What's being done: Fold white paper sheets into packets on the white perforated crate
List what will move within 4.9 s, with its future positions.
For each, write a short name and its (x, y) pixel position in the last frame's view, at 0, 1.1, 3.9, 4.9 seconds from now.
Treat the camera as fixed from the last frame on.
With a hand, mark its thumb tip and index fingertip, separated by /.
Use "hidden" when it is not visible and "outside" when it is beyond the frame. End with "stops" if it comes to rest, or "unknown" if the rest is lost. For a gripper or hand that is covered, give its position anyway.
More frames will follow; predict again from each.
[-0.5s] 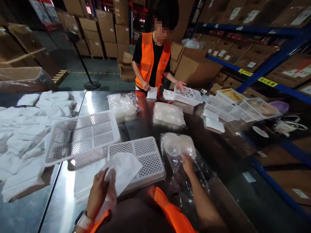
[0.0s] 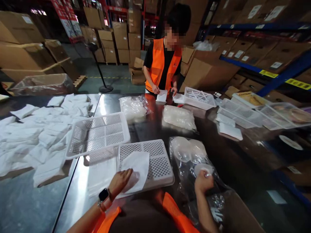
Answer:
white paper sleeve: (136, 171) (138, 169) (145, 162) (146, 160)
translucent round plastic disc: (203, 171) (141, 183) hidden hidden
left hand: (126, 175)/(132, 172) (125, 183)/(137, 172) (128, 174)/(133, 165) (139, 173)/(144, 171)
right hand: (204, 170)/(201, 169) (141, 196)/(140, 193) unknown

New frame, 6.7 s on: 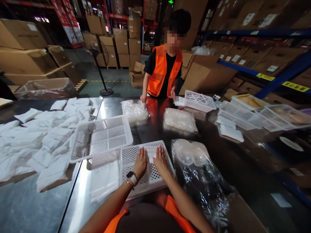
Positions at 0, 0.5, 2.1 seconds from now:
white paper sleeve: (151, 154) (136, 167) hidden
left hand: (144, 159)/(147, 149) (126, 162)/(133, 163) (125, 169)/(129, 162)
right hand: (154, 156)/(155, 147) (148, 180)/(142, 178) (197, 168)/(193, 164)

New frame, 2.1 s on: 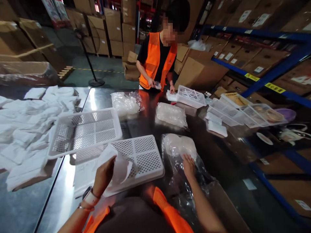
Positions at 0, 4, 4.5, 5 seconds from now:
white paper sleeve: (116, 166) (117, 156) (120, 160) (129, 157)
translucent round plastic disc: (187, 150) (134, 179) (129, 171) hidden
left hand: (112, 164)/(116, 157) (115, 173)/(121, 160) (118, 178)/(123, 161) (126, 176)/(129, 165)
right hand: (184, 161)/(181, 157) (140, 182)/(141, 181) (129, 174)/(125, 173) (133, 169)/(133, 172)

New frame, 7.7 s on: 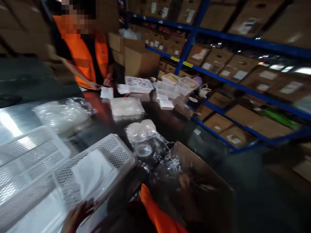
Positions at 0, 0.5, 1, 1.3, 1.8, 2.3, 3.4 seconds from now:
white paper sleeve: (94, 173) (104, 167) (103, 168) (97, 164) (99, 164) (100, 161) (8, 190)

